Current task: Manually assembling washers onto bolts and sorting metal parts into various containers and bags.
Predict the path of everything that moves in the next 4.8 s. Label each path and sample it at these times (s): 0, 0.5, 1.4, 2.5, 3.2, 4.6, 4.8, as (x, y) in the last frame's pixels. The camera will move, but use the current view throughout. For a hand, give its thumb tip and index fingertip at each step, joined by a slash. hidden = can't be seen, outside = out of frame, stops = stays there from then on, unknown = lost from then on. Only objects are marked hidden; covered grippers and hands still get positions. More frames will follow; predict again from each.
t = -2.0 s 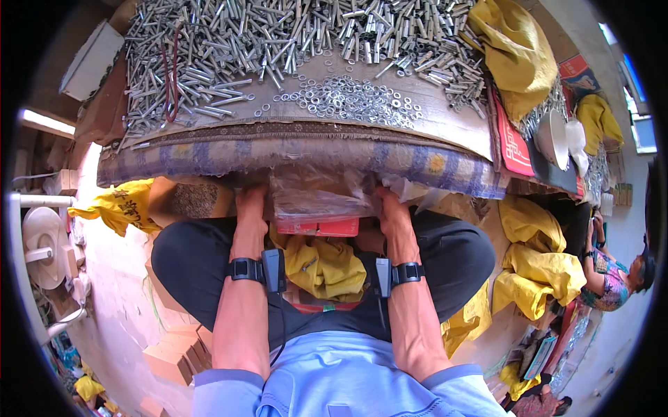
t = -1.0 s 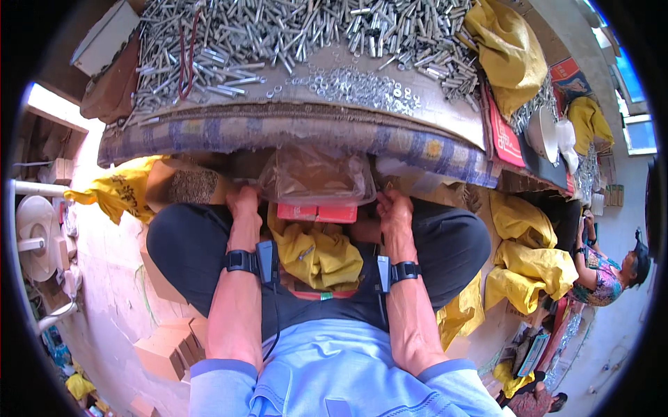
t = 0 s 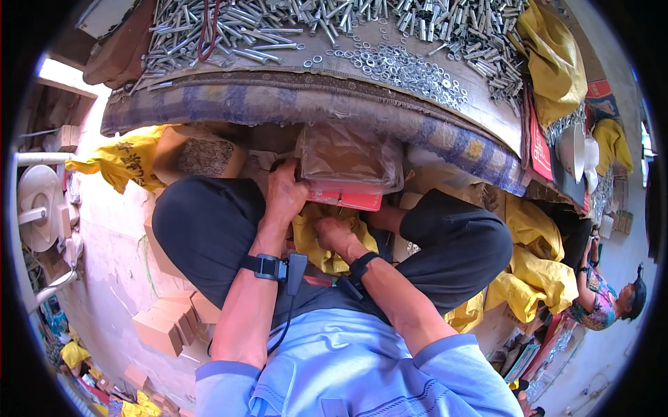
clear plastic container: (350, 158) (350, 158) (345, 154) (340, 162) (348, 168) (342, 175) (341, 175)
left hand: (305, 180)/(302, 164) (298, 177)/(293, 161) (293, 174)/(295, 160) (283, 154)/(285, 147) (351, 172)/(345, 161) (343, 170)/(340, 159) (342, 172)/(340, 161)
right hand: (323, 238)/(320, 232) (331, 240)/(330, 233) (383, 166)/(396, 161) (376, 185)/(384, 178) (496, 219)/(496, 216) (388, 201)/(392, 192) (390, 201)/(393, 192)

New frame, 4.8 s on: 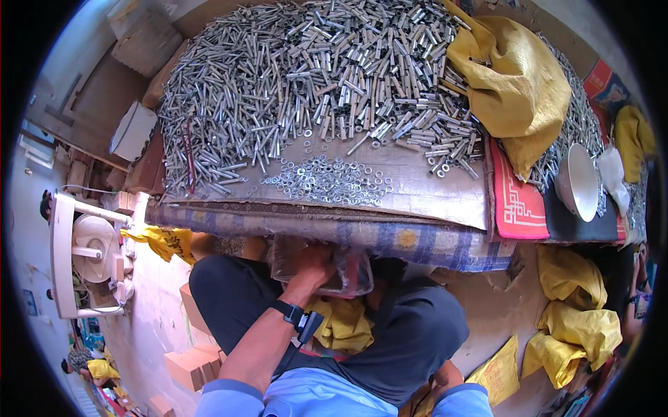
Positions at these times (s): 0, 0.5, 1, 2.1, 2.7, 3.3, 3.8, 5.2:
handful of metal washers: (330, 180) (330, 180) (330, 180) (356, 177) (315, 163) (271, 159) stops
handful of metal washers: hidden hidden hidden hidden hidden hidden (448, 340) (289, 157)
left hand: (331, 262)/(332, 252) (337, 260)/(341, 244) (327, 269)/(333, 255) (372, 196)/(381, 169) (331, 157)/(320, 153) (280, 122)/(280, 132) (269, 123)/(273, 131) (278, 121)/(278, 130)
right hand: (400, 282)/(405, 272) (417, 284)/(423, 274) (428, 288)/(433, 279) (432, 306)/(434, 299) (434, 326)/(433, 319) (433, 327)/(434, 324) (443, 331)/(451, 327) (333, 146)/(331, 132)

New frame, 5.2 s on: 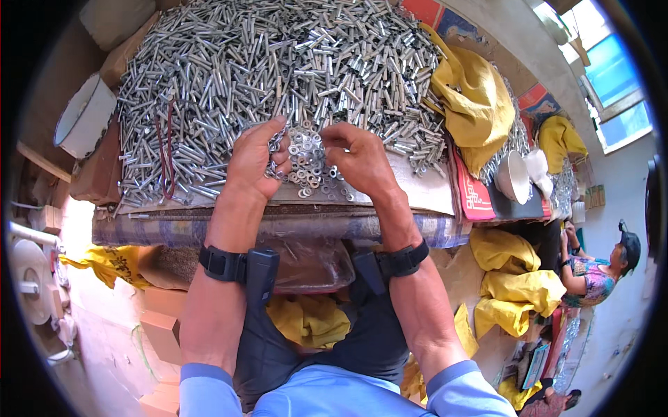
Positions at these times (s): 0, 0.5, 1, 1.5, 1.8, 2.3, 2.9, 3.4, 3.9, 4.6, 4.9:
handful of metal washers: (276, 154) (316, 143) (306, 169) (316, 160) (316, 164) (307, 164) stops
handful of metal washers: (309, 156) (319, 175) (319, 175) (318, 162) (317, 168) (308, 167) (308, 167) (308, 167) hidden hidden hidden
yellow woven sack of nuts: (450, 372) (450, 372) (450, 372) (450, 372) (450, 372) (450, 372) (450, 372) (450, 372) (450, 372) (443, 380) (440, 382)
left hand: (283, 118)/(281, 127) (322, 114)/(320, 117) (306, 134)/(307, 128) (305, 173)/(308, 142) (306, 155)/(310, 134) (272, 136)/(269, 133) (231, 148)/(223, 143) (205, 142)/(202, 132) (200, 132)/(196, 121) (309, 169)/(314, 159) (388, 218)/(391, 213)
right hand: (332, 147)/(328, 133) (342, 161)/(340, 145) (333, 164)/(333, 144) (325, 174)/(324, 144) (333, 158)/(325, 139) (343, 149)/(338, 138) (359, 147)/(361, 131) (499, 280)/(501, 265) (440, 371)/(441, 372) (427, 370)/(434, 369) (418, 374)/(420, 374)

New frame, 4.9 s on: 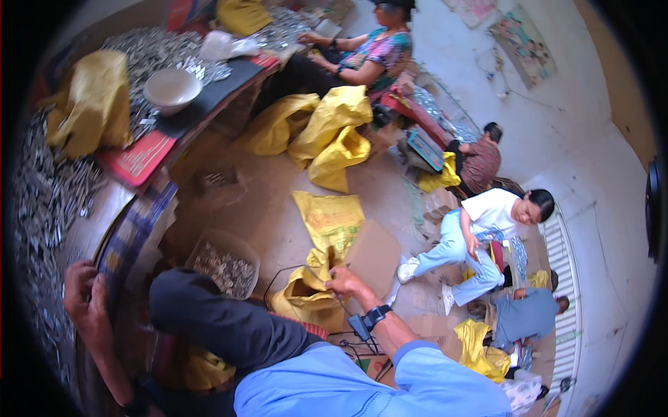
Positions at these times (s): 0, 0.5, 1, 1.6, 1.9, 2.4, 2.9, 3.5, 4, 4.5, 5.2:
yellow woven sack of nuts: (310, 295) (336, 280) (342, 283) (332, 284) (334, 272) (318, 271) (331, 288) (313, 291) (321, 273) (314, 294) (314, 294)
white bowl: (172, 90) (172, 90) (172, 90) (172, 90) (172, 90) (172, 90) (172, 90) (172, 90) (174, 89) (208, 105) (310, 236)
left hand: (94, 279)/(92, 274) (253, 249)/(247, 233) (294, 290)/(278, 276) (273, 285)/(268, 280) (285, 269)/(284, 270) (281, 279)/(274, 280) (306, 288)/(298, 288) (282, 283)/(282, 279) (293, 273)/(292, 269) (286, 260)/(276, 255) (291, 238)/(290, 232)
right hand: (324, 284)/(328, 278) (295, 313)/(289, 307) (305, 327)/(296, 322) (312, 329)/(306, 325) (315, 329)/(309, 328) (322, 296)/(319, 291) (343, 322)/(341, 320) (223, 151)/(219, 153) (186, 95)/(185, 104) (230, 132)/(221, 125) (330, 246)/(317, 233)

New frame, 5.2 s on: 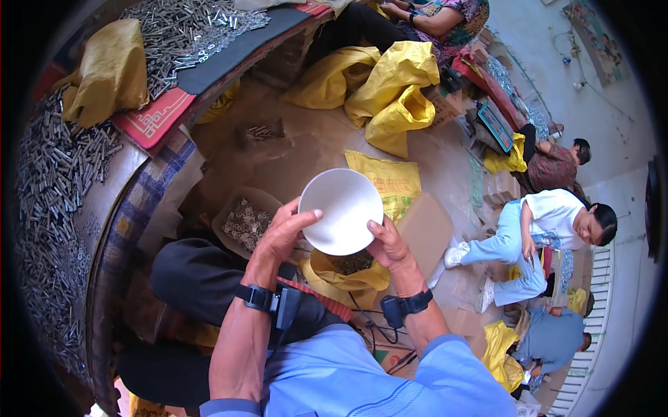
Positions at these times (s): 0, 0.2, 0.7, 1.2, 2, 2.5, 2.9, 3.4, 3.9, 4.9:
yellow woven sack of nuts: (344, 273) (344, 273) (337, 265) (353, 251) (365, 264) (360, 265) (352, 266) (350, 265) (357, 269) (357, 269)
white bowl: (340, 212) (355, 222) (362, 261) (345, 256) hidden hidden hidden hidden hidden (388, 255)
left hand: (319, 211)/(323, 200) (330, 219)/(328, 209) (313, 252)/(314, 244) (320, 247)/(318, 241) (338, 258)/(332, 253) (343, 260)/(341, 258) (328, 266)/(327, 257) (323, 259)/(321, 256) (328, 257)/(317, 245) (248, 245)/(238, 234)
right hand: (366, 225)/(355, 204) (382, 223)/(365, 209) (369, 265)/(379, 253) (346, 264)/(362, 244) (364, 259)/(371, 247) (358, 271)/(360, 264) (359, 266)/(359, 261) (358, 266)/(355, 255) (363, 274)/(360, 260) (395, 272)/(395, 252)

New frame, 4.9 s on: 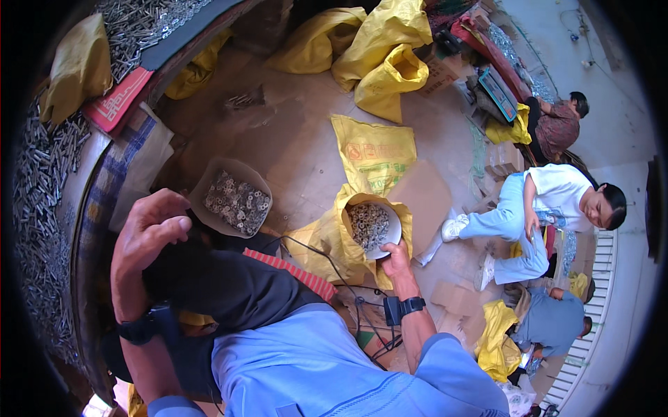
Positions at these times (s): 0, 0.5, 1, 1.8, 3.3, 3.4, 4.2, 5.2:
yellow woven sack of nuts: (350, 238) (350, 238) (350, 238) (350, 238) (368, 219) (362, 223) (303, 266) (303, 266)
white bowl: (374, 229) (331, 205) (122, 175) (45, 166) hidden hidden hidden hidden
bowlful of small metal nuts: (368, 224) (332, 197) (130, 172) (60, 202) stops
left hand: (191, 224)/(189, 212) (87, 277)/(92, 267) (93, 281)/(94, 272) (93, 291)/(85, 286) (112, 295)/(104, 286) (112, 298)/(104, 290) (112, 300)/(107, 299) (54, 296)/(39, 296)
right hand: (382, 248)/(383, 225) (356, 224)/(344, 186) (128, 169)/(129, 148) (38, 176)/(45, 130) (366, 220)/(372, 212) (363, 222)/(368, 214) (338, 203)/(343, 200) (99, 229)/(96, 216)

